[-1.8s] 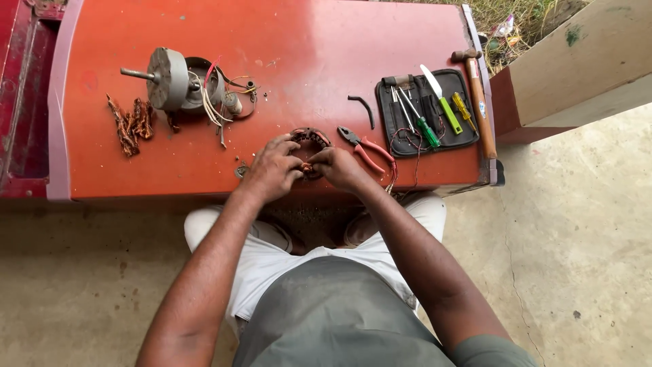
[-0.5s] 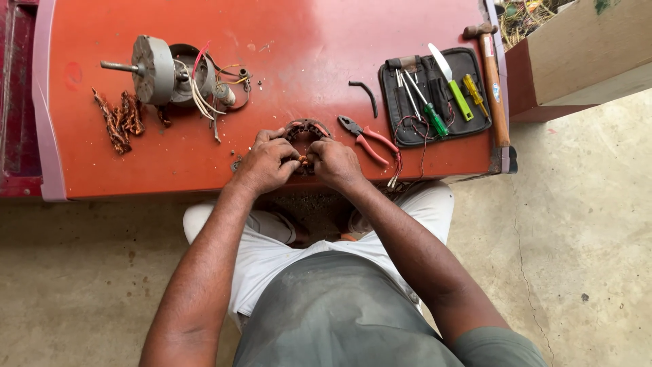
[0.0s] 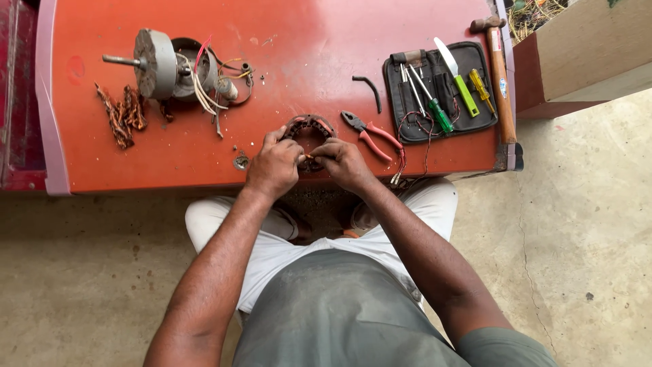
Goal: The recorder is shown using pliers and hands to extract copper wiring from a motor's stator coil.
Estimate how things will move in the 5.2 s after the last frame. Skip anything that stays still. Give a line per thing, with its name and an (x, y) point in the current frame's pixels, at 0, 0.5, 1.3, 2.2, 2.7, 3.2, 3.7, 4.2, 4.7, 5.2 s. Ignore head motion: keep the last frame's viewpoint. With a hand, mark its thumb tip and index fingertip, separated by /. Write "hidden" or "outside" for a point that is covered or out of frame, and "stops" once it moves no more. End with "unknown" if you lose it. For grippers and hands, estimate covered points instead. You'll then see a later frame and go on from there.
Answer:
ring-shaped motor stator with copper windings: (308, 141) (309, 141) (309, 147) (302, 143) (298, 130) (306, 132) stops
red-handled pliers: (370, 134) (370, 134) (370, 134) (370, 134) (370, 134) (370, 134) (358, 134) (356, 142) (328, 185) (323, 173)
left hand: (304, 156)/(301, 155) (300, 158)/(298, 154) (300, 162)/(301, 154) (298, 137)/(286, 113) (304, 125)/(295, 126) (309, 122)/(296, 132) (312, 120)/(299, 125) (311, 120)/(297, 124) (316, 129)/(303, 124) (317, 135)/(305, 128)
right hand: (317, 159)/(312, 155) (310, 161)/(309, 156) (340, 156)/(346, 146) (327, 156)/(327, 129) (313, 150)/(312, 154) (320, 149)/(315, 149) (349, 154)/(352, 139) (357, 149)/(362, 151) (332, 197)/(321, 191) (325, 186)/(324, 188)

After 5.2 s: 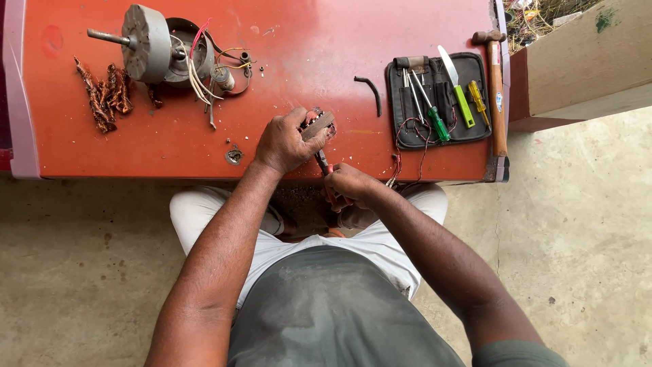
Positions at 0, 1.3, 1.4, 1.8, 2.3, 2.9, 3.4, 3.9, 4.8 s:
ring-shaped motor stator with copper windings: (315, 128) (327, 122) (327, 123) (326, 126) (321, 125) (321, 128) (320, 125) (320, 125) (293, 117)
red-handled pliers: (326, 171) (333, 171) (332, 173) (326, 176) (334, 189) (324, 176) (323, 170) (330, 193) (357, 129)
left hand: (325, 134)/(311, 124) (335, 125)/(313, 119) (336, 126)/(314, 119) (335, 131)/(320, 118) (328, 125)/(313, 120) (331, 133)/(317, 124) (326, 128)/(316, 117) (332, 130)/(316, 118) (279, 82)/(265, 102)
right hand: (327, 185)/(326, 187) (331, 192)/(327, 185) (328, 192)/(325, 186) (326, 196)/(324, 196) (338, 208)/(322, 195) (325, 194)/(327, 197) (327, 188)/(326, 186) (330, 209)/(323, 202) (353, 149)/(367, 124)

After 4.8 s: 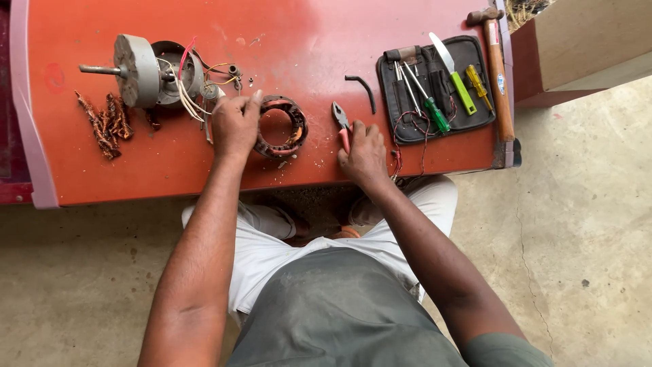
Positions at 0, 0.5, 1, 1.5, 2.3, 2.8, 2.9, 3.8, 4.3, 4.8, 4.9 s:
left hand: (261, 94)/(251, 114) (294, 158)/(281, 139) (293, 155)/(285, 145) (288, 136)/(283, 137) (295, 137)/(292, 136) (288, 142)/(287, 138) (290, 144)/(286, 140) (289, 153)/(291, 142) (289, 153)/(294, 140) (290, 151)/(297, 136) (285, 147)/(293, 134)
right hand: (344, 151)/(355, 124) (336, 145)/(348, 115) (334, 145)/(347, 115) (334, 147)/(346, 116) (302, 139)/(303, 127) (303, 144)/(307, 130) (304, 143)/(305, 131) (302, 145)/(306, 128) stops

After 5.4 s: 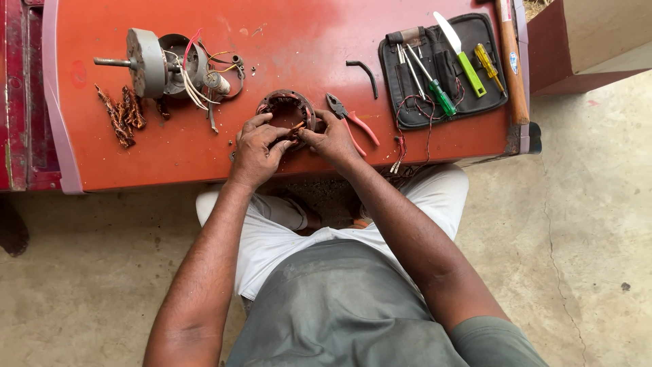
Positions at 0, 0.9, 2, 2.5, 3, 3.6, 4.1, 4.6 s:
ring-shaped motor stator with copper windings: (285, 118) (282, 119) (278, 121) (279, 128) (283, 134) (290, 144) (293, 144) (295, 137)
red-handled pliers: (350, 121) (339, 120) (347, 168) (314, 186) (307, 185) (296, 178) (305, 179) (308, 174)
left hand: (289, 143)/(288, 133) (293, 145)/(295, 138) (283, 132)/(259, 113) (286, 133)/(281, 123) (276, 131)/(282, 131) (285, 142)/(291, 136) (292, 144)/(297, 138) (288, 134)/(289, 133)
right hand: (300, 132)/(308, 114) (351, 147)/(357, 122) (357, 191)/(343, 177) (327, 212)/(313, 192) (327, 211)/(309, 194) (324, 201)/(292, 193) (324, 196)/(302, 189) (319, 186)/(324, 189)

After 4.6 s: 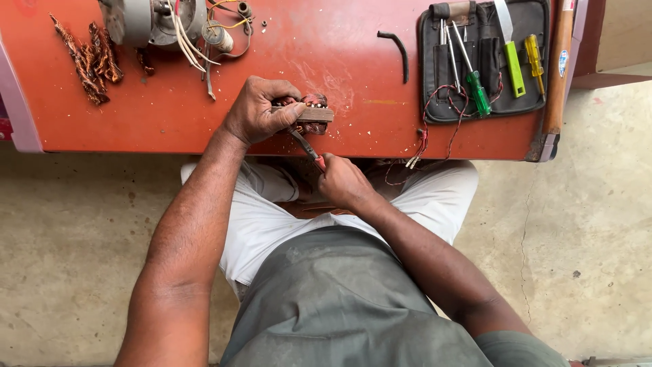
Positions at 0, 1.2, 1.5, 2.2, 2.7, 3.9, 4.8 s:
ring-shaped motor stator with copper windings: (307, 114) (296, 106) (297, 105) (305, 113) (313, 125) (304, 99) (311, 104)
red-handled pliers: (316, 158) (354, 151) (354, 152) (323, 159) (333, 162) (363, 156) (367, 105)
left hand: (300, 110)/(299, 107) (281, 87)/(287, 104) (280, 87)/(284, 104) (304, 108)/(303, 110) (310, 130)/(305, 125) (295, 59)/(299, 80) (306, 71)/(302, 96)
right hand: (322, 169)/(326, 172) (347, 174)/(342, 149) (348, 176)/(342, 151) (336, 183)/(319, 165) (346, 176)/(323, 169) (362, 181)/(353, 164) (317, 123)/(312, 120)

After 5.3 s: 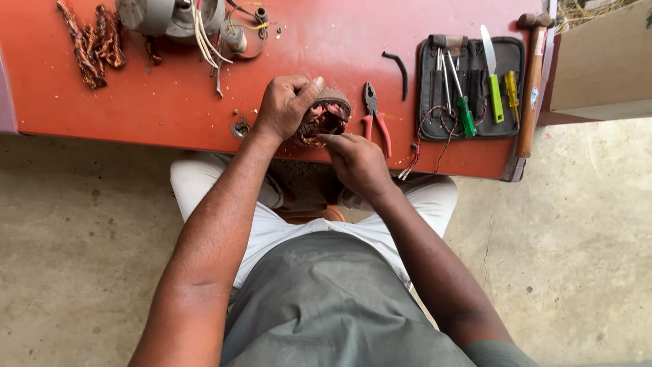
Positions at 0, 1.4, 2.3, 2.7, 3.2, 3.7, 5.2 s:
ring-shaped motor stator with copper windings: (322, 115) (320, 116) (327, 116) (332, 122) (333, 123) (333, 119) (325, 128)
left hand: (320, 80)/(309, 103) (315, 77)/(308, 98) (323, 84)/(312, 106) (323, 94)/(315, 113) (323, 92)/(314, 106) (327, 93)/(317, 114) (318, 87)/(303, 112)
right hand: (330, 148)/(321, 135) (317, 141)/(318, 128) (321, 140)/(323, 136) (327, 145)/(328, 144) (324, 149)/(320, 146) (330, 138)/(330, 137) (367, 147)/(385, 122)

